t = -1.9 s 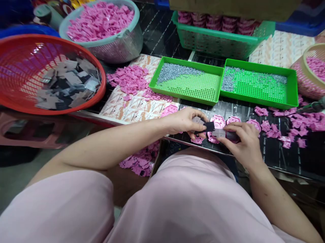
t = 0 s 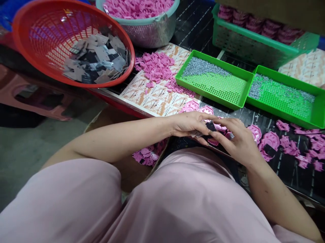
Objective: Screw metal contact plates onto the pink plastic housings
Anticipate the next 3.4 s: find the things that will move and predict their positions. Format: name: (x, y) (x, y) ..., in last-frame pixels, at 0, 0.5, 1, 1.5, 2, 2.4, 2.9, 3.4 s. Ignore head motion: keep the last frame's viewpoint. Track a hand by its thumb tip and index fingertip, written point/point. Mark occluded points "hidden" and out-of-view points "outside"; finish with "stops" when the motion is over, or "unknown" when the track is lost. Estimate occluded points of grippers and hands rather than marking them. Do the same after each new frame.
stack of metal plates: (202, 130) (198, 123) (202, 116) (191, 108) hidden hidden hidden hidden
dark metal contact plate: (211, 126) (207, 126) (207, 126) (208, 122) (205, 122) (202, 122) (199, 122) (199, 122)
dark metal contact plate: hidden hidden hidden hidden (195, 123) (190, 115) (182, 116) hidden
left hand: (212, 136)/(223, 119) (209, 130)/(214, 117) (205, 118)/(204, 118) (196, 110)/(195, 109) (195, 124)/(196, 122) (127, 55)/(124, 54) (104, 40)/(88, 43) (231, 112)/(230, 110)
right hand: (213, 134)/(213, 123) (213, 121)/(213, 124) (213, 128)/(215, 125) (207, 128)/(213, 123) (199, 125)/(199, 122) (197, 121)/(198, 116) (200, 121)/(200, 116) outside

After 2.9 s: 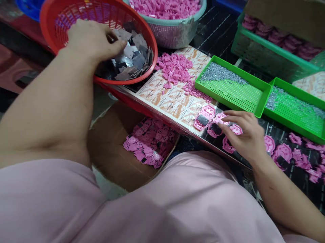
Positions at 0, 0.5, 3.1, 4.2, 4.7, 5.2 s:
pink plastic housing: (282, 157) (282, 157) (282, 157) (281, 150) (282, 146) (289, 143)
left hand: (130, 38)/(111, 39) (252, 122)/(249, 119) (273, 117)/(268, 118) (292, 143)/(289, 141) (281, 156)/(276, 146) (283, 145)/(281, 138)
right hand: (221, 128)/(221, 123) outside unknown

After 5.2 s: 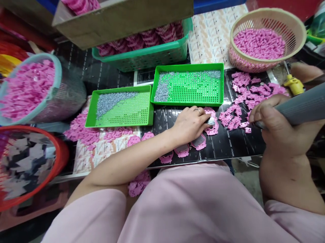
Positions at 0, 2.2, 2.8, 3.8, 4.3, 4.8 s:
grey electric screwdriver: hidden hidden (270, 106) (265, 48) (253, 46) (272, 112)
left hand: (210, 125)/(210, 117) (211, 125)/(211, 125) stops

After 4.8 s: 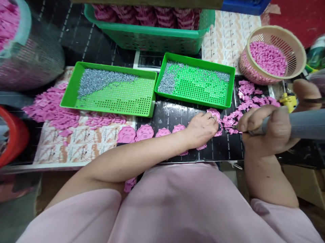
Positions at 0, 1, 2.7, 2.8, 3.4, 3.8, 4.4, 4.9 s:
grey electric screwdriver: (300, 125) (290, 121) (305, 76) (303, 52) (289, 22) (309, 31) (309, 59) (318, 88)
left hand: (214, 127)/(213, 126) (214, 128)/(213, 127) (214, 127)/(214, 128) (215, 129)/(215, 129) (207, 85)/(208, 88) (217, 80)/(217, 80) (196, 87)/(199, 89) (205, 93)/(201, 94)
right hand: (279, 110)/(257, 130) (258, 114)/(255, 114) outside/(280, 79) (287, 29)/(287, 46) (254, 27)/(272, 9) (281, 23)/(306, 2) (286, 46)/(305, 26) (301, 69)/(308, 61)

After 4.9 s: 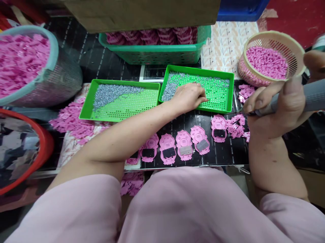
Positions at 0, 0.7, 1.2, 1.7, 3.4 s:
grey electric screwdriver: (307, 97) (310, 99) (287, 120) (306, 138) hidden
left hand: (206, 100)/(202, 100) (205, 96)/(203, 98) (216, 123)/(209, 121) (220, 130)/(213, 129) (223, 142)/(214, 137)
right hand: (289, 80)/(295, 72) (288, 83)/(300, 74) (315, 99)/(266, 128) (282, 121)/(257, 142) unknown

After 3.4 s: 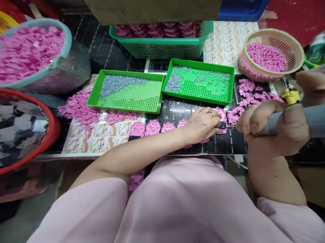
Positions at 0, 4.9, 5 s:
grey electric screwdriver: hidden (248, 81) (257, 86)
pink plastic housing: (220, 121) (215, 114) (215, 114)
pink plastic housing: (204, 139) (206, 117) (206, 116)
left hand: (222, 130)/(214, 126) (202, 119)/(203, 120) (202, 119)/(203, 119)

